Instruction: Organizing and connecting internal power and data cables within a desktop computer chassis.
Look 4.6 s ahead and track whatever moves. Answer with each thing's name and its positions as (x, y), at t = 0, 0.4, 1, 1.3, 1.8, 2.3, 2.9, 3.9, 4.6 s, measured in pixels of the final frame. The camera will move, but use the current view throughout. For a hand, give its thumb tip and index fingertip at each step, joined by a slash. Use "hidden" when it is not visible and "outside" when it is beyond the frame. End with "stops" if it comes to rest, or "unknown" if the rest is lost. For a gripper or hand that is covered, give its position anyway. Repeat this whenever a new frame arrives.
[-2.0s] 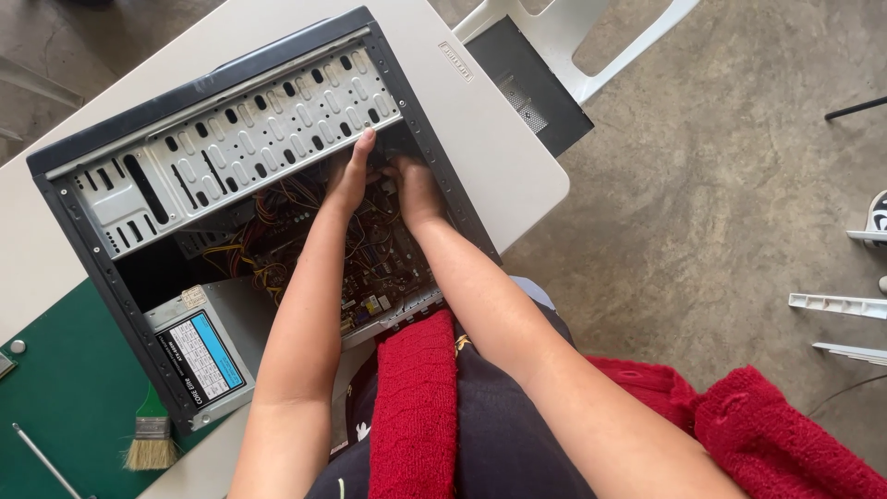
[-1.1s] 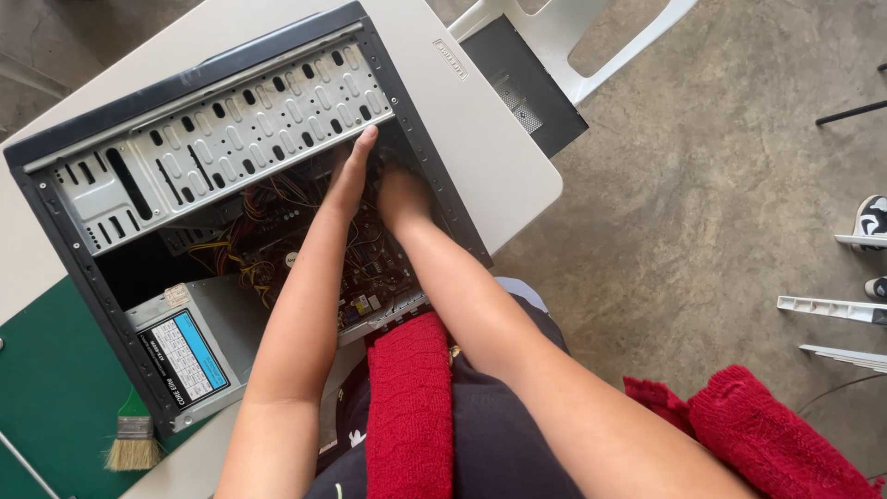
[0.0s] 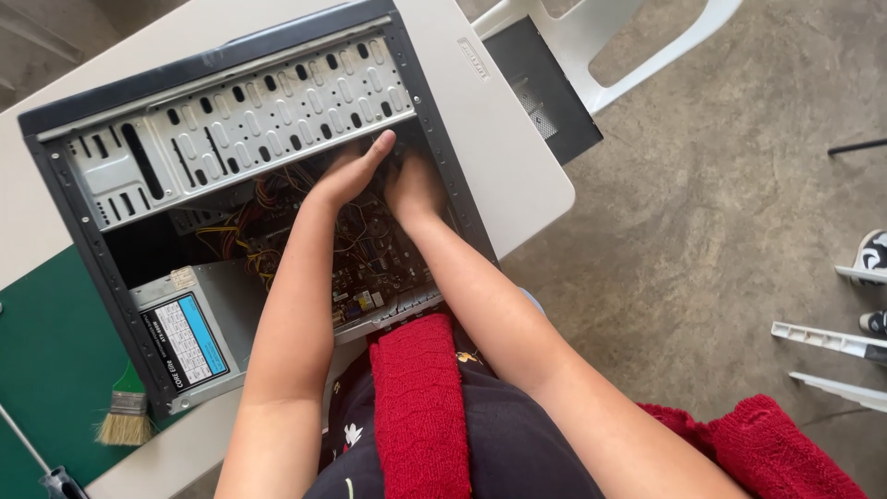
multicolored power cable bundle with black connectors: (385, 166) (353, 183) (309, 193) (309, 189) (316, 188) (323, 190) (322, 186) (316, 183) (341, 187)
left hand: (399, 130)/(363, 140) (341, 208)/(335, 183) (283, 225)/(299, 203) (285, 223)/(304, 202) (306, 203)/(304, 194) (308, 204)/(305, 191) (319, 206)/(314, 189) (317, 194)/(312, 189) (344, 206)/(337, 197)
right hand: (386, 166)/(398, 167) (391, 178)/(399, 155) (331, 180)/(332, 176) (332, 189)/(340, 177) (351, 191)/(353, 197) (342, 185)/(352, 174) (325, 179)/(317, 155) (335, 171)/(307, 168) (355, 213)/(350, 194)

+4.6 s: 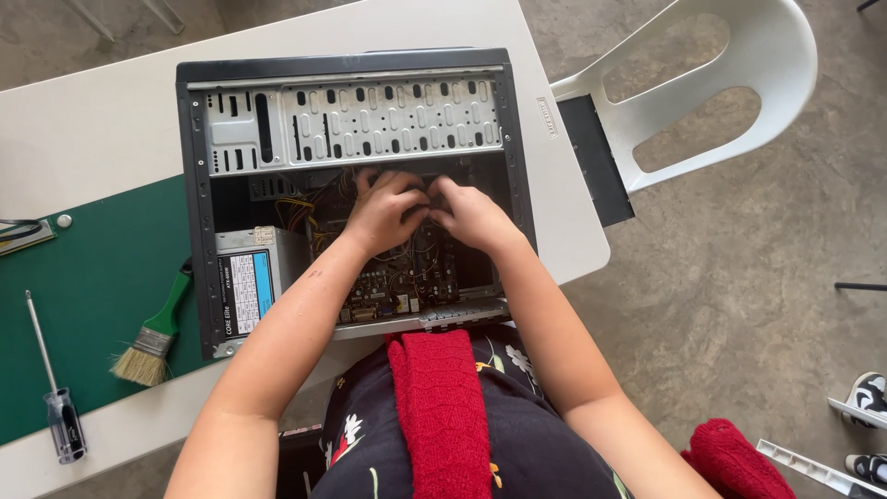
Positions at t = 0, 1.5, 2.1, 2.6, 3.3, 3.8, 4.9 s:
multicolored power cable bundle with black connectors: (430, 197) (438, 194) (427, 186) (422, 189) (410, 179) (399, 180) (396, 183)
left hand: (427, 213)/(423, 204) (449, 185)/(443, 177) (422, 184)/(422, 176) (410, 208)/(414, 179) (404, 178)/(409, 174) (384, 189)/(399, 182) (386, 205)/(394, 181)
right hand: (435, 222)/(434, 205) (463, 236)/(449, 208) (445, 207)/(438, 191) (427, 194)/(434, 195) (418, 185)/(420, 177) (407, 184)/(406, 179) (400, 177)/(408, 174)

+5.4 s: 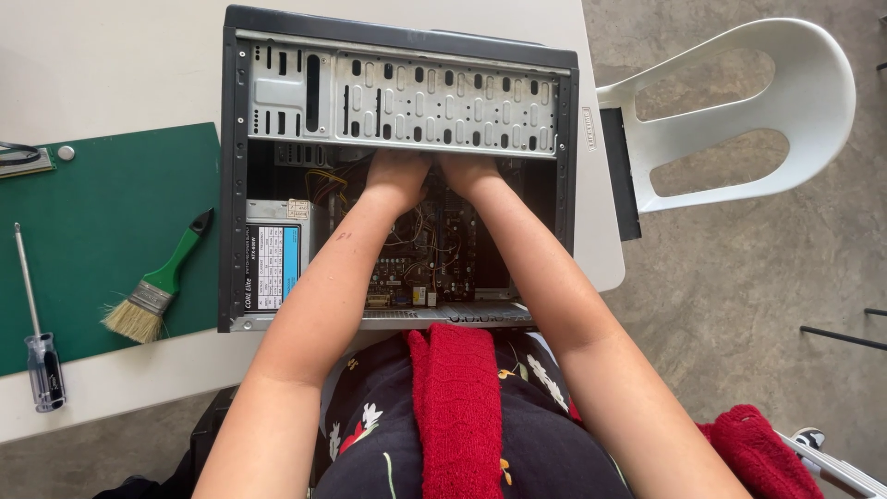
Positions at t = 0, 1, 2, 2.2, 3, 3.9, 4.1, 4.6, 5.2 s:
multicolored power cable bundle with black connectors: (435, 166) (426, 183) (403, 190) (402, 191) (403, 195) (451, 183) (453, 183) (455, 184) (447, 181)
left hand: (425, 187)/(431, 161) (403, 181)/(417, 184) (382, 197)/(386, 194) (382, 197)/(386, 197) (387, 203)/(390, 199) (453, 187)/(452, 175) (448, 185)/(448, 176) (454, 194)/(454, 175) (444, 191)/(445, 177)
right hand: (437, 155)/(444, 154) (440, 162)/(447, 165) (435, 170)/(435, 167) (435, 171)/(435, 170) (451, 185)/(451, 182) (456, 193)/(458, 181) (456, 196)/(460, 180) (459, 192)/(462, 184) (451, 190)/(452, 182)

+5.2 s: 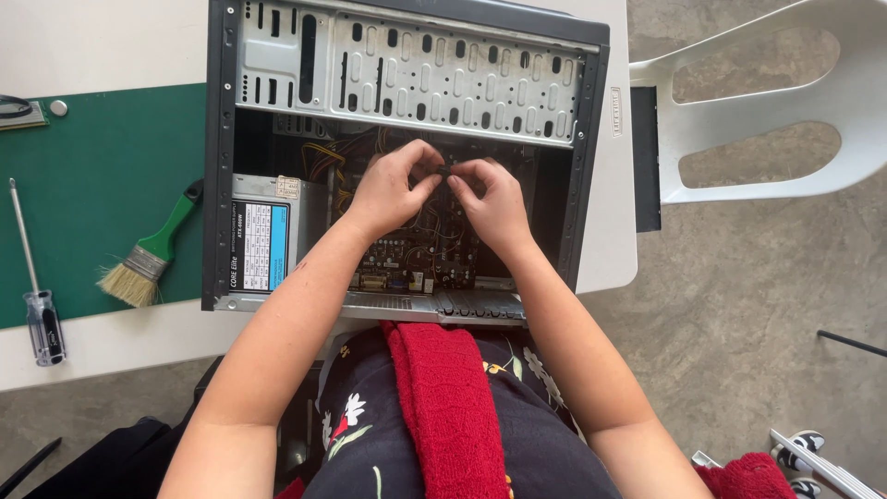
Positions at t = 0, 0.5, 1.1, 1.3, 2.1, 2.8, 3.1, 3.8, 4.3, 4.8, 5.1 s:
multicolored power cable bundle with black connectors: (445, 169) (433, 193) (432, 186) (427, 185) (421, 181) (427, 176) (432, 168) (452, 165) (453, 158) (457, 167) (460, 171)
left hand: (441, 181)/(443, 165) (426, 199)/(429, 187) (424, 201)/(426, 186) (423, 203)/(424, 187) (427, 207)/(425, 186) (423, 199)/(423, 181) (430, 174)/(435, 163) (456, 167)/(463, 155) (447, 199)/(461, 156) (524, 184)/(504, 138) (526, 183)/(509, 147)
right hand: (449, 180)/(451, 171) (439, 200)/(442, 193) (446, 183)/(448, 177) (464, 164)/(464, 168) (433, 162)/(443, 156) (445, 181)/(452, 158) (532, 258)/(529, 234) (549, 269)/(540, 257) (548, 268)/(538, 256) (548, 265)/(536, 256) (542, 270)/(530, 261)

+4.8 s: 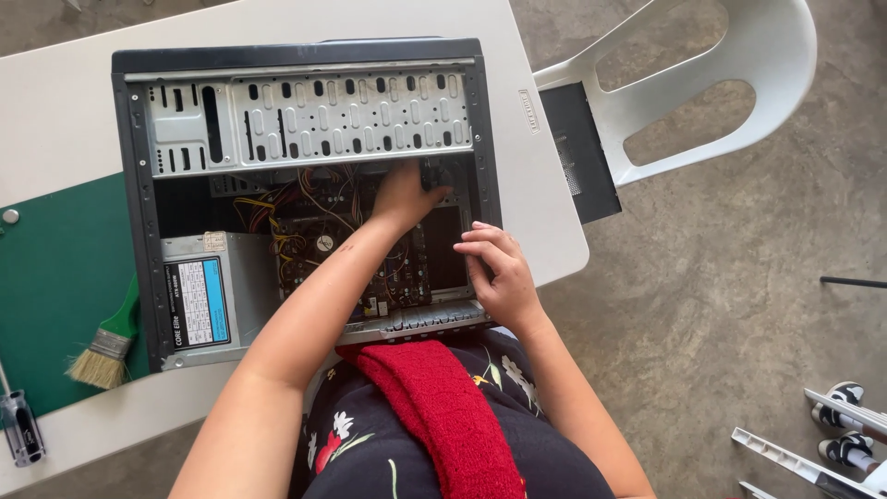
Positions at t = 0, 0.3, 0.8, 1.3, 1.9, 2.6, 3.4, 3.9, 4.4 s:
multicolored power cable bundle with black connectors: (381, 187) (383, 190) (379, 186) (365, 193) (376, 198) (389, 201) (370, 187) (374, 189) (345, 197)
left hand: (446, 189)/(419, 152) (447, 187)/(423, 158) (446, 202)/(418, 150) (370, 198)/(378, 186) (376, 208)/(385, 197) (388, 208)/(391, 201) (370, 194)/(372, 190) (382, 198)/(386, 179) (327, 240)/(328, 210)

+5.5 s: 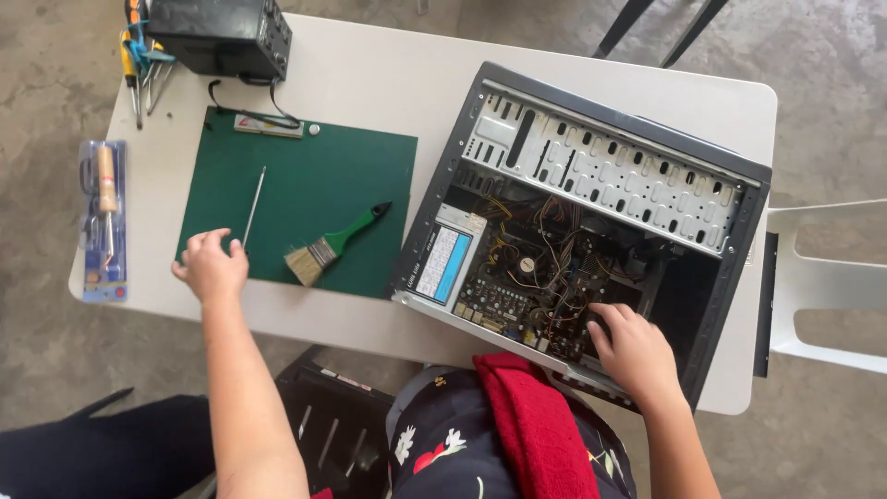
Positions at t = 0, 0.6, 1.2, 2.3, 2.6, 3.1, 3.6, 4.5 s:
black SATA data cables: (263, 116) (272, 125) (436, 169) (578, 348) (607, 333) (606, 293) (594, 277) (605, 271)
left hand: (237, 239)/(229, 229) (269, 126)/(271, 118) (442, 240)/(451, 240) (608, 295)/(634, 284) (663, 316)/(668, 305) (649, 275)/(636, 271) (639, 266)/(624, 265) (649, 261)/(616, 243)
right hand: (589, 328)/(591, 310) (572, 327)/(577, 315) (584, 320)/(575, 283) (650, 316)/(636, 311) (666, 318)/(649, 315) (622, 326)/(657, 297) (613, 326)/(647, 291) (635, 331)/(651, 291)

